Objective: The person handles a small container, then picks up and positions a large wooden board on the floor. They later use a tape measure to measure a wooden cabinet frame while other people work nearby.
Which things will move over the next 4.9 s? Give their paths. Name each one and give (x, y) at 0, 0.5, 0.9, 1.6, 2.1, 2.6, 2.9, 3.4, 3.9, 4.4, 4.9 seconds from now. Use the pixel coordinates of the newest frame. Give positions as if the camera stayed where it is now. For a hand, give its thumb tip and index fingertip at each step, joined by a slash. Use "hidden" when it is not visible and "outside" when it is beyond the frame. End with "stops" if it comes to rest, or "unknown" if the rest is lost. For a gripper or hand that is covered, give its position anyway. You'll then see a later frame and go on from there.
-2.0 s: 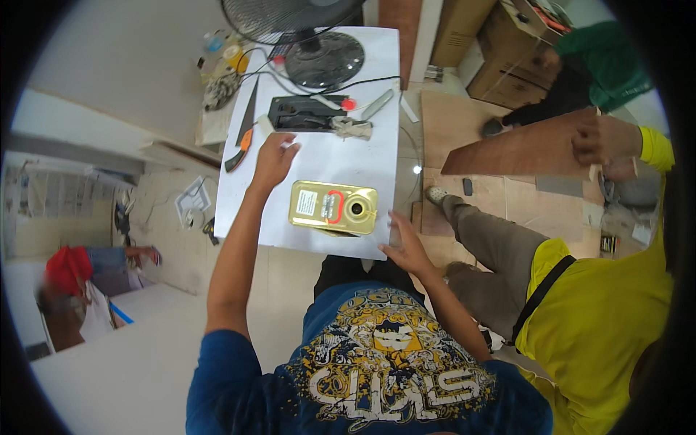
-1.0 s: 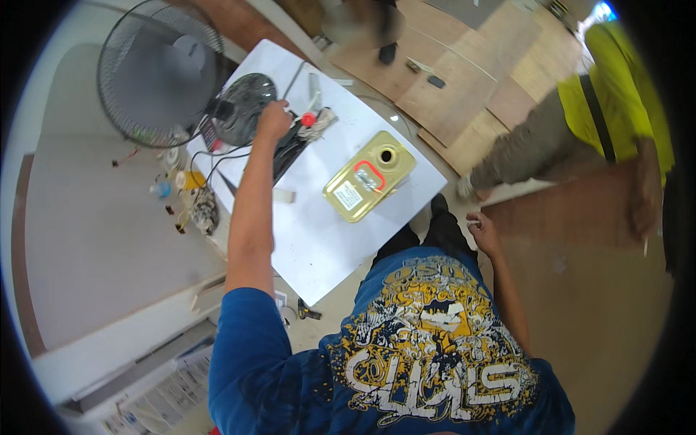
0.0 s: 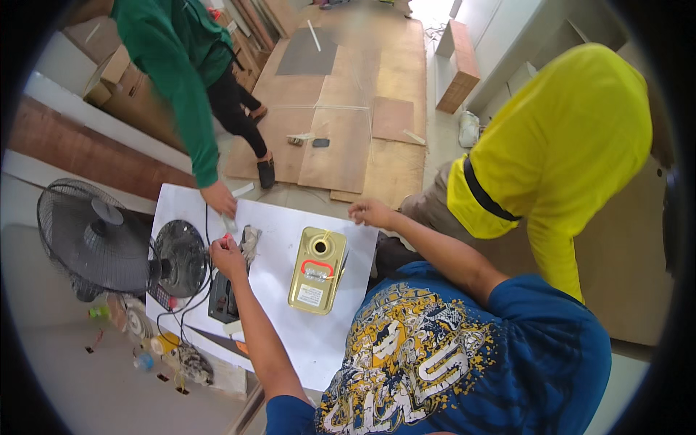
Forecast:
red cap: (226, 239) (249, 263) (282, 209) (305, 239) (319, 258) (306, 280) (308, 268) (307, 266) (319, 247) stops
left hand: (229, 237)/(225, 242) (239, 271)/(237, 243) (274, 225)/(268, 220) (326, 234)/(306, 235) (309, 266)/(305, 272) (292, 283)/(294, 271) (315, 266)/(299, 268) (327, 279)/(313, 261) (329, 253)/(310, 235) (319, 249)/(315, 248) (325, 239)/(305, 247)
right hand: (354, 214)/(350, 214) (281, 266)/(237, 250) (300, 207)/(268, 190) (332, 235)/(308, 228) (333, 257)/(314, 253) (337, 274)/(291, 256) (358, 273)/(294, 245) (348, 274)/(286, 252) (345, 260)/(291, 244) (352, 253)/(299, 242) (351, 253)/(297, 242)

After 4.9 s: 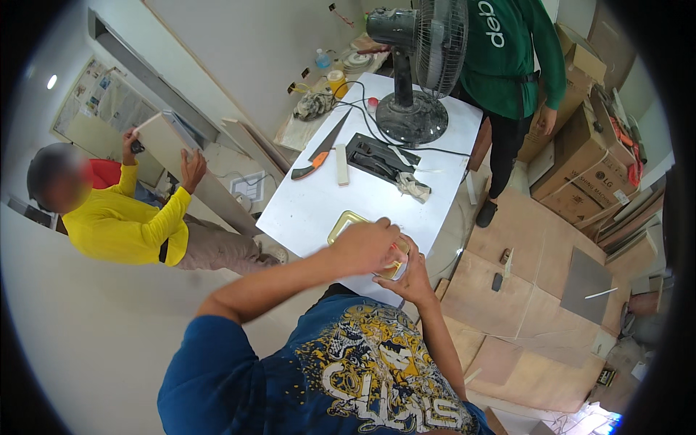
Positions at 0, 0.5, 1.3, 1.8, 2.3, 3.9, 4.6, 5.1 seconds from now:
gold and black adhesive can: (368, 246) (366, 240) (376, 247) (383, 253) (378, 256) (397, 270) (386, 298) (408, 332)
red cap: (391, 253) (406, 253) (425, 251) (443, 261) (422, 260) (431, 304) (396, 331) (456, 330)
left hand: (397, 261)/(396, 240) (385, 271)/(394, 262) (391, 264)/(394, 245) (385, 265)/(405, 228) (374, 261)/(399, 248) (362, 233)/(375, 238) (380, 231)/(383, 232) (447, 249)/(438, 239)
right hand: (378, 281)/(403, 234) (379, 279)/(401, 235) (380, 279)/(400, 237) (377, 279)/(403, 237) (380, 281)/(403, 238) (404, 305)/(433, 293) (316, 352)/(314, 355) (335, 346)/(336, 348)

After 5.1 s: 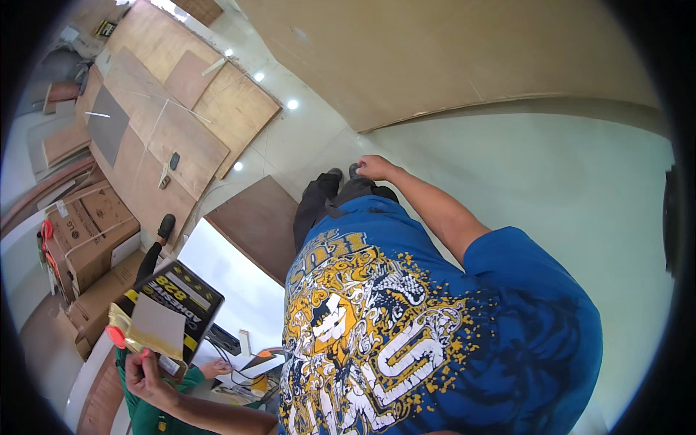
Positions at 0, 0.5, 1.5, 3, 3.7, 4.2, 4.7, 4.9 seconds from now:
gold and black adhesive can: (165, 315) (207, 198) (229, 128) (367, 19) (349, 11) stops
red cap: (115, 336) (155, 195) (207, 121) outside outside stops
long pale plywood board: (212, 92) (212, 92) (212, 92) (212, 92) (212, 92) (212, 92) (245, 101) (247, 105)
left hand: (146, 350)/(152, 361) (172, 225)/(174, 228) (203, 147)/(193, 136) (272, 245)/(280, 243) (274, 217)/(276, 212) (279, 175)/(286, 175) (299, 132)/(311, 136) (298, 133)/(309, 133)
right hand: (356, 173)/(358, 166) (379, 175)/(380, 166) (211, 156)/(205, 139) (361, 16)/(362, 14) (232, 86)/(234, 84) (307, 100)/(308, 103) (299, 97)/(312, 95) (294, 102)/(306, 99)

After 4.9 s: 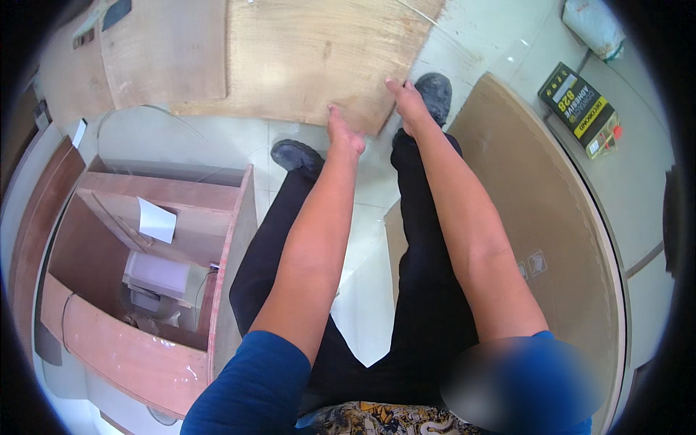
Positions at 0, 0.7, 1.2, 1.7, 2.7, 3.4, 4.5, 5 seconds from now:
long pale plywood board: (315, 54) hidden hidden (605, 82) hidden hidden hidden hidden
left hand: (329, 105)/(342, 107) (341, 139)/(341, 142) (345, 128)/(344, 126) (318, 139)/(332, 132) (319, 156)/(338, 147) (339, 272)/(361, 258) (279, 300)/(294, 308) (314, 298)/(330, 291)
right hand: (384, 81)/(399, 81) (399, 96)/(410, 104) (385, 99)/(395, 89) (391, 92)/(397, 100) (413, 49)/(406, 46) (483, 275)/(488, 237) (29, 147)/outside (339, 110)/(411, 40)

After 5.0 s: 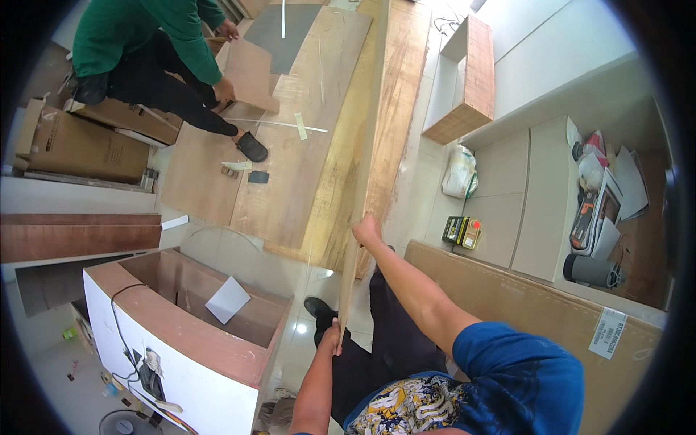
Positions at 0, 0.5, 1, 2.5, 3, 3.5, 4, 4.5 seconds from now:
long pale plywood board: (370, 163) (357, 158) (367, 169) (382, 167) (382, 165) (378, 155) (380, 156) (384, 190)
left hand: (338, 319)/(344, 330) (338, 331)/(332, 323) (356, 330)/(351, 323) (359, 341)/(355, 342) (359, 337)/(355, 338) (355, 340)/(352, 339) (347, 354)/(341, 353) (363, 396)/(361, 394)
right hand: (359, 224)/(366, 219) (336, 220)/(346, 216) (360, 220)/(363, 221) (365, 272)/(372, 279) (362, 263)/(371, 261) (366, 226)/(373, 218) (370, 215)/(369, 210) (381, 220)/(375, 215)

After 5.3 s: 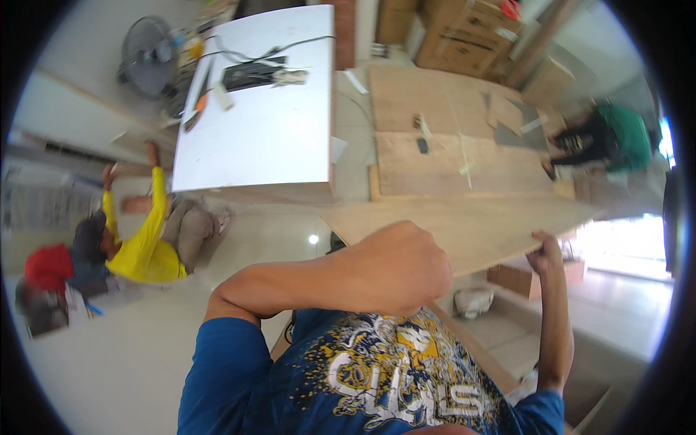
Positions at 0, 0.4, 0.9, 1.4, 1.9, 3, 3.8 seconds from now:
long pale plywood board: (489, 228) (480, 227) (536, 228) (512, 191) (425, 148) (440, 167) (480, 121)
left hand: (414, 291)/(419, 282) (461, 326)/(462, 318) (555, 355)/(571, 337) (485, 291)/(486, 283) (271, 211)/(273, 207) (357, 102)/(357, 93) (449, 21)/(430, 12)
right hand: (534, 234)/(533, 226) (550, 250)/(547, 243) (572, 280)/(569, 270) (546, 234)/(545, 228) (426, 218)/(424, 206) (441, 239)/(432, 235) (471, 221)/(461, 219)

